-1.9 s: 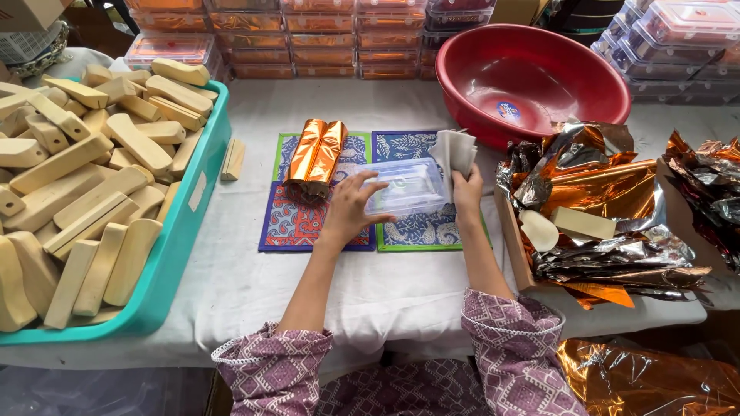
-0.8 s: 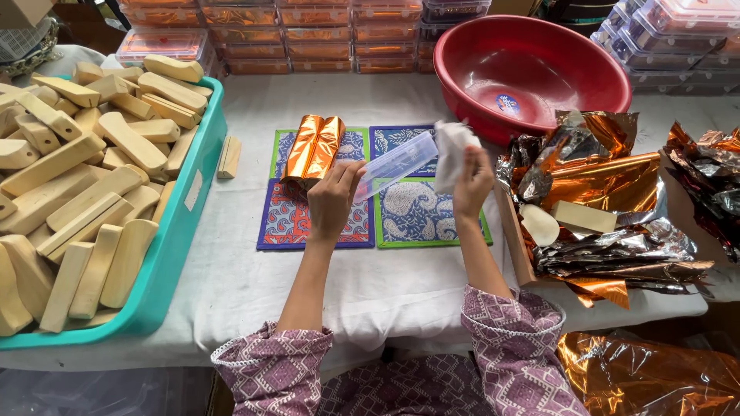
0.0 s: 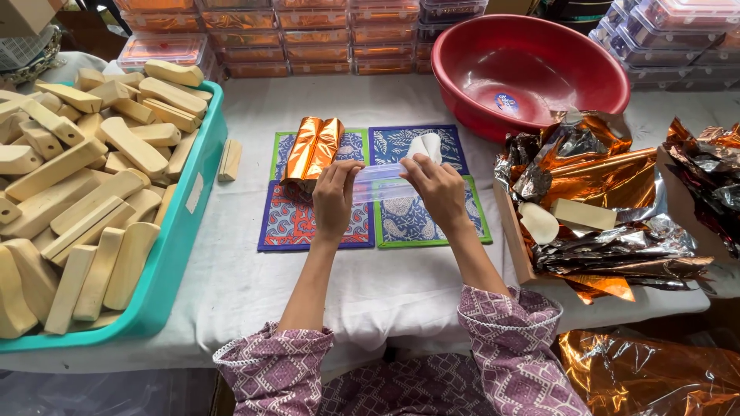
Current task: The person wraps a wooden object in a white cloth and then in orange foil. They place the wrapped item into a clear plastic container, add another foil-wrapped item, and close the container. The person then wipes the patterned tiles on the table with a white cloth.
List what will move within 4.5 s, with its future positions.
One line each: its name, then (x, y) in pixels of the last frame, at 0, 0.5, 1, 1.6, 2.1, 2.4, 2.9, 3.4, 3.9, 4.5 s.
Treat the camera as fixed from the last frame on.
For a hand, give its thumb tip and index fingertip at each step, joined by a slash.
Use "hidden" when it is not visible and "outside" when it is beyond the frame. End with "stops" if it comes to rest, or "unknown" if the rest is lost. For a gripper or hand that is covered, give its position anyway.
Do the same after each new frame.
clear plastic hinged container: (380, 183) (391, 180) (380, 174) (373, 174) (395, 178) (392, 179) (403, 180) (402, 188) (407, 180) (404, 175)
white cloth: (425, 149) (439, 194) (436, 202) (439, 199) (451, 211) (450, 209) (451, 210) (449, 206) (445, 200) (461, 190)
left hand: (358, 167)/(358, 165) (361, 165)/(362, 160) (354, 159)/(336, 168) (332, 153)/(316, 167) (350, 169)/(347, 172) (364, 183)/(350, 151) (361, 202)/(357, 160) (375, 209)/(354, 170) (379, 207)/(360, 163) (382, 208)/(364, 166)
right hand: (400, 173)/(404, 158) (438, 157)/(435, 154) (416, 170)/(419, 154) (409, 194)/(418, 180) (425, 199)/(434, 195) (429, 187)/(428, 168) (435, 173)/(439, 159) (438, 180)/(444, 163) (440, 182)/(444, 161) (448, 155)/(459, 141)

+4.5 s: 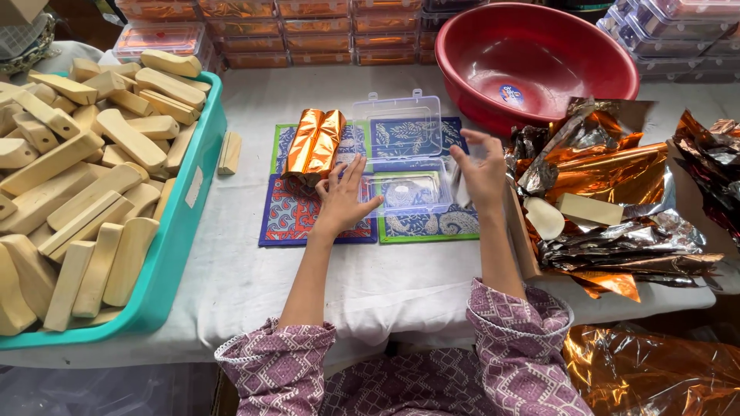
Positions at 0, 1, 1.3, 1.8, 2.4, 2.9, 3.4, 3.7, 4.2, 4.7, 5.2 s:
clear plastic hinged container: (404, 169) (398, 170) (394, 164) stops
white cloth: (461, 183) (384, 191) (355, 190) (355, 191) (350, 193) (349, 173) (398, 165) (394, 180) (356, 190) (338, 172) (368, 173)
left hand: (382, 202)/(363, 159) (395, 208)/(361, 157) (393, 216)/(353, 150) stops
right hand: (448, 148)/(459, 133) (408, 194)/(397, 175) (371, 193)/(361, 178) (409, 201)/(394, 204) (383, 200)/(368, 201) (370, 184)/(364, 175) (417, 179)/(413, 174) (422, 182)/(420, 180) (399, 198)/(390, 199) (374, 185)/(364, 181) (411, 178)/(402, 173)

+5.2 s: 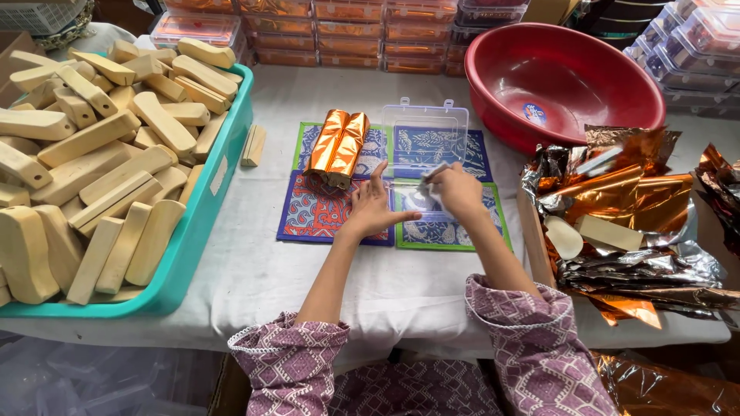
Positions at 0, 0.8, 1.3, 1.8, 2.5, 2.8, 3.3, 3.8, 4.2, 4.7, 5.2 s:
clear plastic hinged container: (425, 172) (428, 170) (431, 171) (441, 177) stops
white cloth: (430, 185) (401, 203) (510, 142) (480, 164) (515, 177) stops
orange foil-wrapped roll: (348, 150) (348, 150) (348, 150) (348, 150) (357, 144) (356, 148) (376, 123) (437, 138) (442, 147) (431, 155) (418, 184)
left hand: (420, 222)/(381, 160) (416, 219)/(381, 158) (420, 222)/(381, 159) (403, 182)/(374, 150) (363, 174)/(346, 159) (360, 171)/(343, 152) (349, 152)/(319, 148) (401, 174)/(377, 154) (425, 193)/(404, 157) (431, 195)/(416, 159) (400, 175)/(380, 153)
right hand: (436, 189)/(427, 182) (405, 209)/(390, 203) (498, 153)/(501, 136) (471, 162)/(474, 152) (457, 168)/(463, 151) (458, 167)/(467, 149) (445, 156)/(466, 134) (445, 157)/(437, 147) (452, 158)/(439, 150) (451, 158)/(443, 150) (435, 178)/(431, 170)

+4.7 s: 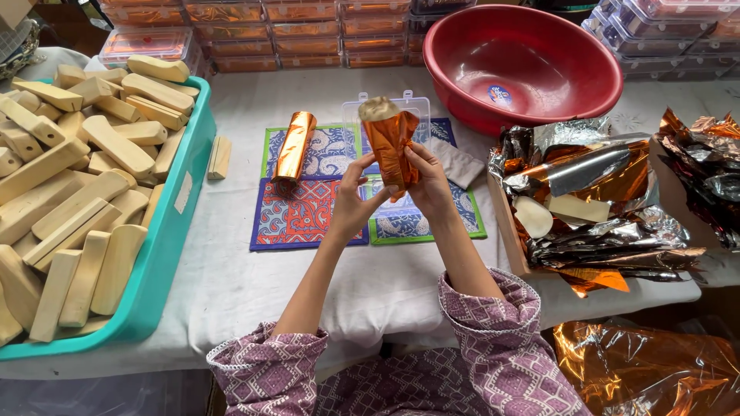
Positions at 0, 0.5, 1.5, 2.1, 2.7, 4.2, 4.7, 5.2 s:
orange foil-wrapped roll: (390, 148) (382, 178) (392, 197) (394, 196) (388, 195) (381, 194) stops
left hand: (395, 188)/(376, 154) (363, 171)/(342, 151) (397, 207)/(387, 190) (392, 216)/(380, 189) (386, 215)/(373, 187) (353, 195)/(340, 166) (348, 197)/(346, 182) (351, 196)/(327, 160)
right hand: (411, 149)/(403, 142) (399, 171)/(394, 163) (399, 184)/(394, 171) (414, 163)/(413, 144) (416, 164)/(419, 154) (400, 184)/(402, 188) stops

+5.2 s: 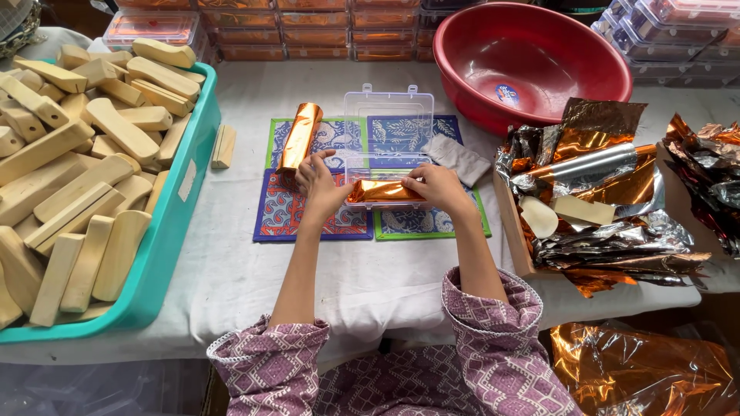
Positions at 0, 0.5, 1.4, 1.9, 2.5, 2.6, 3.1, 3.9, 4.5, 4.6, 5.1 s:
orange foil-wrapped roll: (299, 139) (300, 136) (300, 139) (377, 128) (403, 127) (404, 127) (405, 129) (410, 144) (368, 166) (369, 166) (383, 170)
left hand: (353, 190)/(329, 152) (326, 161)/(301, 137) (297, 157)/(283, 148) (338, 154)/(333, 140) (365, 162)/(379, 148) (368, 163)/(380, 149) (381, 167)/(386, 153) (402, 189)/(395, 170) (373, 162)/(364, 149) (372, 160)/(364, 147) (382, 175)/(373, 151)
right hand: (403, 180)/(408, 183) (402, 178)/(405, 179) (396, 173)/(404, 160) (396, 152)/(417, 119) (418, 142)/(404, 137) (418, 140)/(403, 134) (424, 141)/(416, 137) (423, 146)/(415, 141) (397, 148)/(392, 143) (399, 147)/(393, 140) (408, 142)/(405, 135)

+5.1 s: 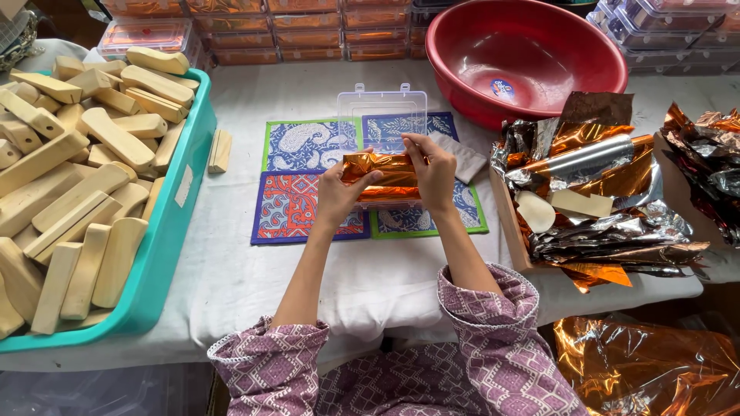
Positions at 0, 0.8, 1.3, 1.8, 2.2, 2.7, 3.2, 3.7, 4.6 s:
left hand: (381, 175)/(371, 151) (372, 172)/(361, 155) (370, 169)/(359, 151) (360, 163)/(348, 166) (355, 168)/(344, 158) (360, 173)/(361, 168) (357, 172)/(359, 167) (353, 176)/(352, 156) (354, 175)/(348, 181)
right hand: (406, 141)/(403, 134) (394, 154)/(396, 150) (399, 169)/(393, 152) (402, 160)/(399, 152) (404, 158)/(404, 148) (417, 153)/(414, 147) (417, 161)/(413, 158) (418, 161)/(415, 158) (424, 159)/(417, 157)

